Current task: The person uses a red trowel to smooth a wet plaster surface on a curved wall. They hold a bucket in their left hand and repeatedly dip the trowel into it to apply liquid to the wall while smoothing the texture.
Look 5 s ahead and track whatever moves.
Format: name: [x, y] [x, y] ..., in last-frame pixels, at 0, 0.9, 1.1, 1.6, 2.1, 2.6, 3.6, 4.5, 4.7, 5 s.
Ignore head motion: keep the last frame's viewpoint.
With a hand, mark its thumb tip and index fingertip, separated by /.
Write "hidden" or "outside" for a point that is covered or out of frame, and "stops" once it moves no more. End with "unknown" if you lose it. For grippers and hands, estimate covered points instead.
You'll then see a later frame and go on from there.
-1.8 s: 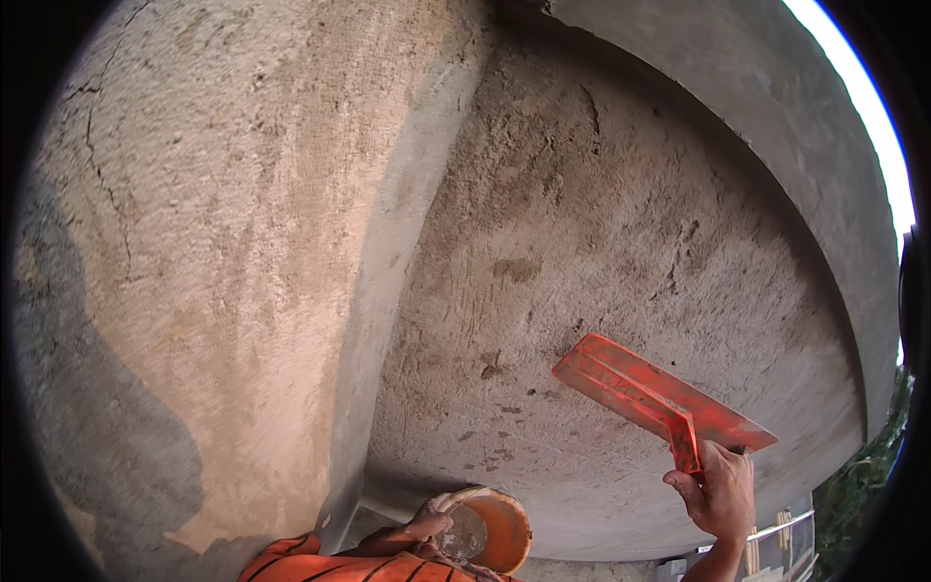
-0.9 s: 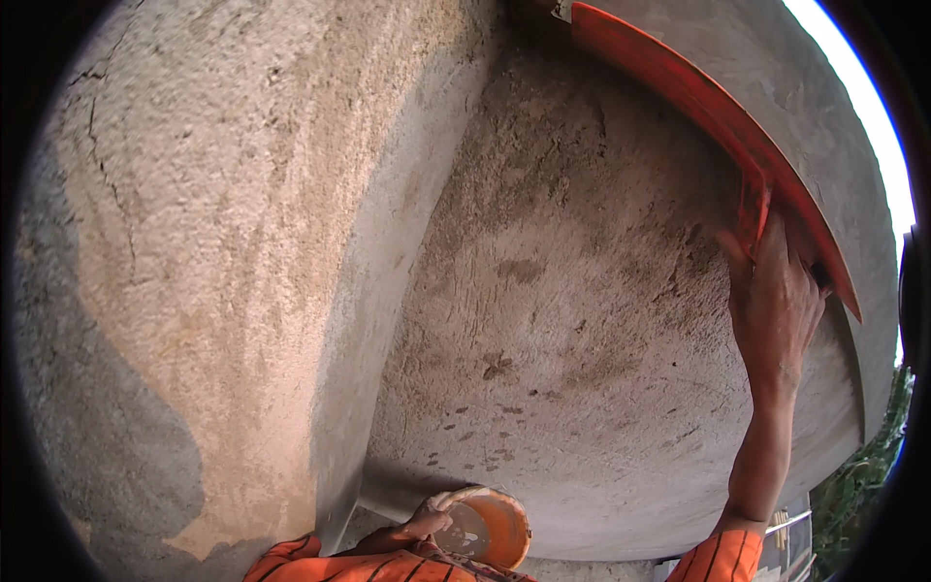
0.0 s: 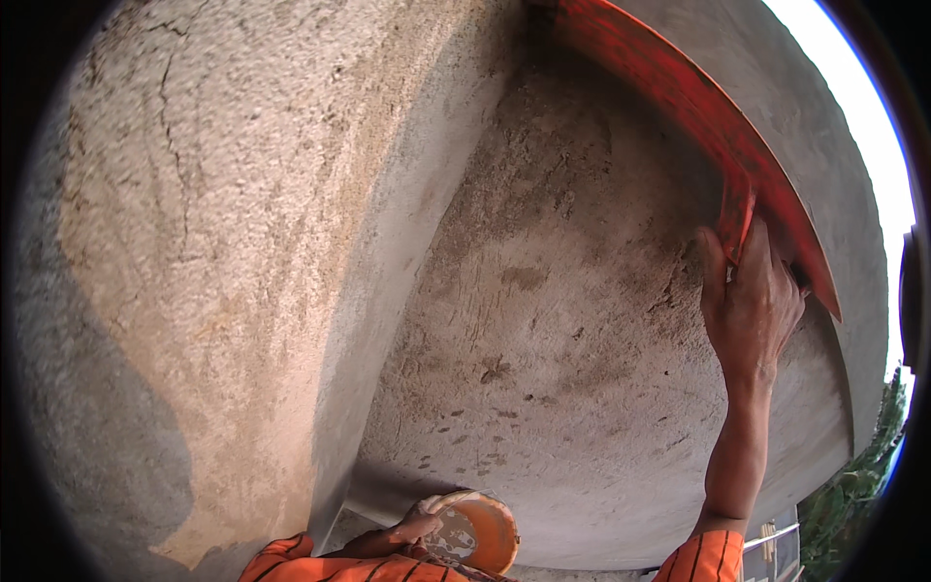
red plastic trowel: [724, 128] [779, 240] [732, 159] [829, 335] [789, 214] [784, 194] [734, 202] [733, 251] [832, 282] [642, 336]
right hand: [705, 237]/[741, 217] [758, 315]/[779, 302] [728, 253]/[753, 239] [808, 379]/[824, 368] [788, 300]/[803, 266] [792, 252]/[792, 226] [747, 266]/[753, 236] [751, 318]/[757, 290] [828, 310]/[832, 289] [666, 440]/[695, 408]

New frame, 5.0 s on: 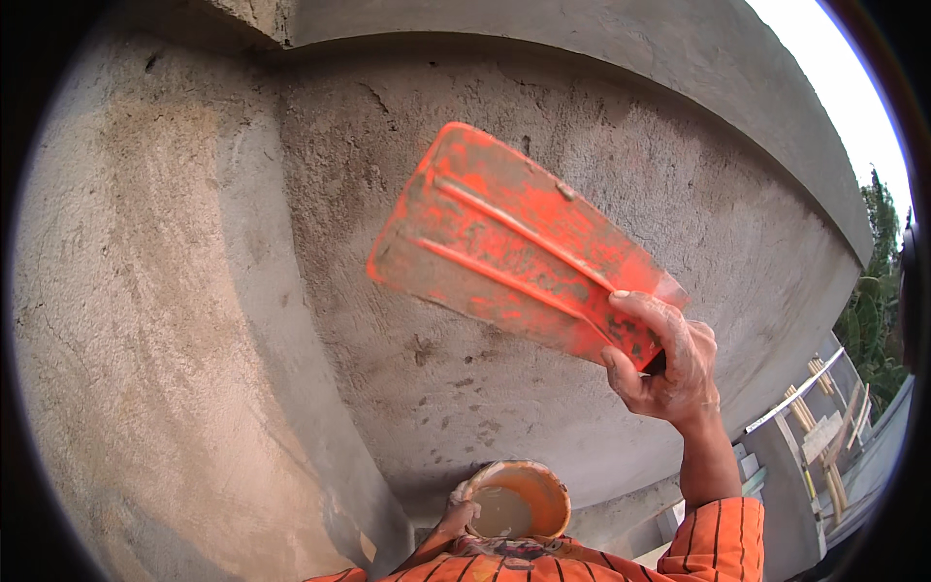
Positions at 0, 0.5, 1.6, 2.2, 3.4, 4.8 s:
red plastic trowel: [531, 255] [545, 497] [539, 204] [347, 140] [581, 130] [571, 169]
right hand: [614, 347]/[625, 301] [543, 506]/[550, 499] [549, 369]/[537, 309] [304, 241]/[326, 229] [578, 207]/[562, 171] [583, 266]/[559, 222]

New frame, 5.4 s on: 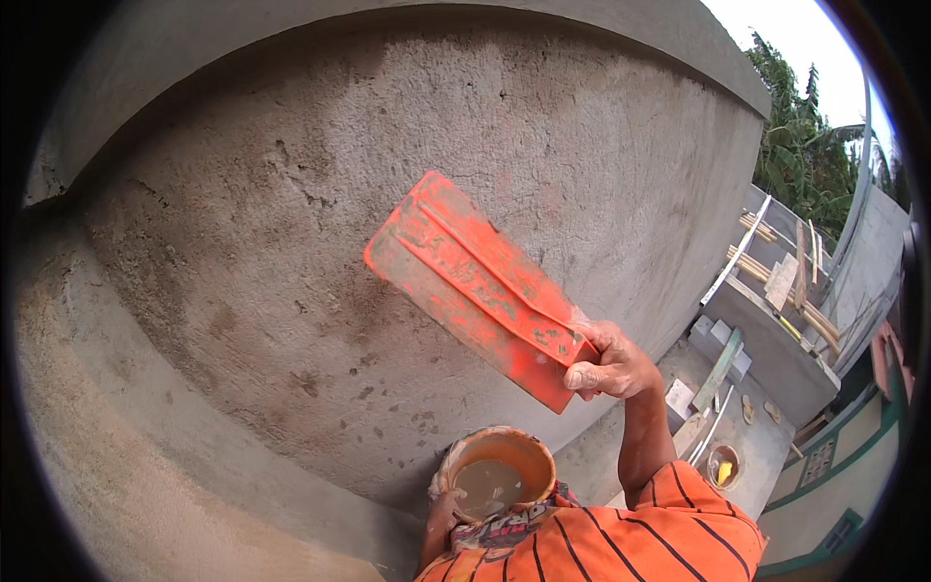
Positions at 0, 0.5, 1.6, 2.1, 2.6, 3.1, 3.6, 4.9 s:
red plastic trowel: [483, 288] [530, 469] [622, 462] [644, 455] [638, 459] [675, 344] [713, 129] [699, 100]
orange plastic bucket: [498, 476] [503, 470] [587, 445] [622, 427] [624, 430] [604, 405] [621, 371] [614, 371]
left hand: [458, 499]/[454, 475] [470, 502]/[464, 484] [545, 445]/[553, 415] [586, 422]/[593, 394] [582, 435]/[588, 407] [569, 420]/[561, 391] [597, 394]/[573, 363] [591, 400]/[566, 373]
right hand: [571, 381]/[545, 352] [538, 481]/[536, 466] unknown

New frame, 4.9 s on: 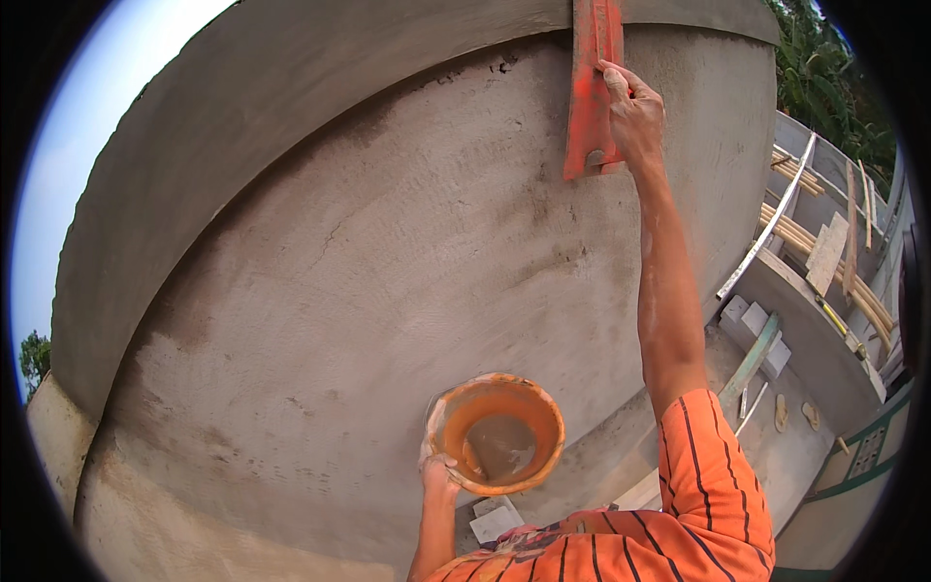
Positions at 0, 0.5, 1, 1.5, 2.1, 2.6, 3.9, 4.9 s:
red plastic trowel: [595, 73] [316, 170] [664, 30] [471, 107] [617, 33] [678, 70] [653, 72] [514, 426]
orange plastic bucket: [496, 434] [498, 434] [500, 431] [506, 429] [505, 432] [508, 426] [514, 428] [449, 479]
left hand: [452, 462]/[441, 431] [455, 457]/[445, 427] [460, 461]/[445, 432] [471, 461]/[451, 436] [470, 465]/[450, 443] [478, 463]/[454, 439] [488, 453]/[468, 433] [431, 504]/[410, 483]
right hand: [608, 71]/[602, 67] [329, 210]/[330, 191] [668, 37]/[663, 25] [510, 139]/[483, 138] [630, 56]/[617, 43] [689, 98]/[687, 85] [661, 45]/[653, 34] [488, 461]/[482, 441]

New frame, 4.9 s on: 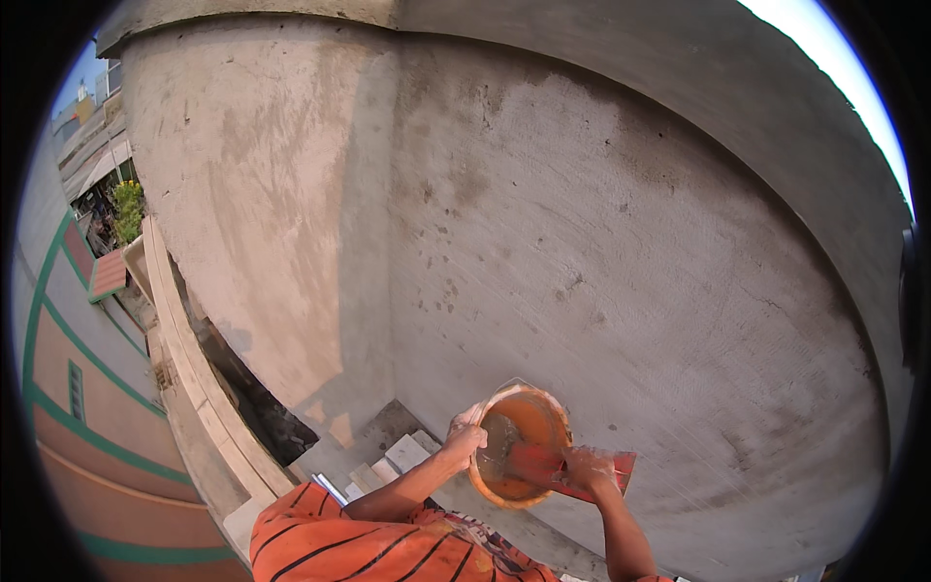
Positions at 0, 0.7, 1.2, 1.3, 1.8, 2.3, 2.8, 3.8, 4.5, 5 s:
red plastic trowel: [564, 470] [549, 265] [675, 148] [734, 187] [850, 315] [797, 252] [772, 222] [849, 319] [778, 291] [833, 279]
orange plastic bucket: [519, 447] [461, 411] [466, 420] [470, 423] [479, 439] [480, 442] [481, 446] [483, 453] stops
left hand: [484, 439]/[495, 408] [426, 414]/[432, 385] [428, 420]/[434, 387] [432, 420]/[440, 387] [442, 433]/[453, 404] [441, 435]/[454, 403] [441, 440]/[452, 413] [446, 447]/[457, 422] [453, 448]/[463, 423] [446, 442]/[458, 419]
right hand: [555, 476]/[568, 461] [547, 339]/[557, 323] [647, 190]/[668, 183] [714, 229]/[727, 221] [839, 336]/[835, 327] [779, 295]/[781, 285] [731, 302]/[751, 285] [832, 360]/[849, 358] [751, 353]/[742, 344] [835, 303]/[815, 300]

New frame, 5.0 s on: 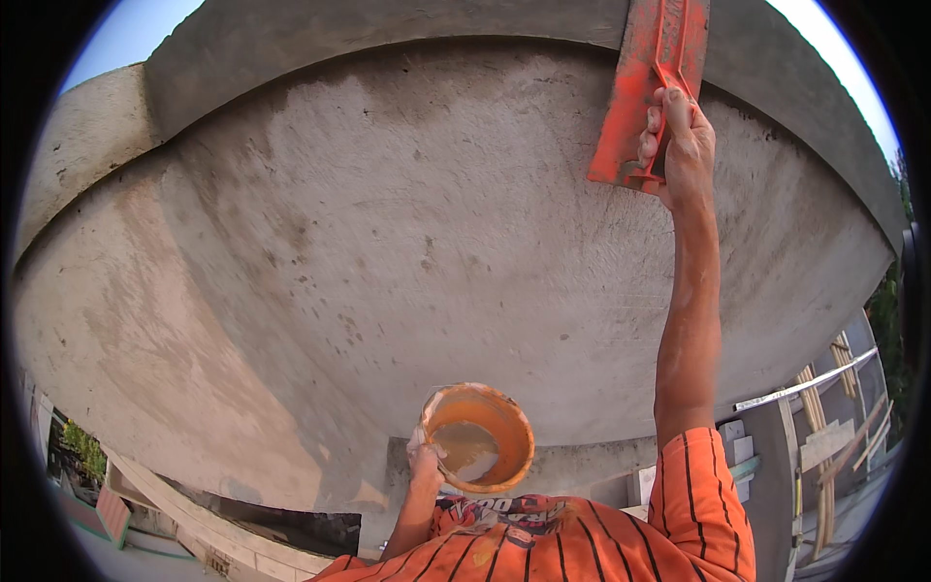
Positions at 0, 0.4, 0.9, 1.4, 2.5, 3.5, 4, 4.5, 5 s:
red plastic trowel: [658, 73] [543, 392] [525, 394] [420, 124] [686, 112] [496, 100] [727, 125] [506, 364] [537, 120]
orange plastic bucket: [476, 439] [480, 431] [471, 431] [444, 429] [464, 432] [480, 429] [469, 431] [465, 430] [422, 454]
left hand: [438, 449]/[433, 423] [441, 445]/[435, 415] [433, 449]/[424, 416] [413, 451]/[402, 420] [426, 445]/[420, 420] [442, 445]/[435, 420] [431, 445]/[426, 420] [427, 450]/[417, 419] [389, 482]/[373, 455]
right hand: [674, 91]/[653, 104] [554, 411]/[563, 395] [527, 412]/[535, 398] [433, 175]/[453, 184] [686, 131]/[667, 140] [495, 149]/[504, 156] [711, 159]/[698, 165] [532, 388]/[541, 373] [564, 158]/[524, 131]

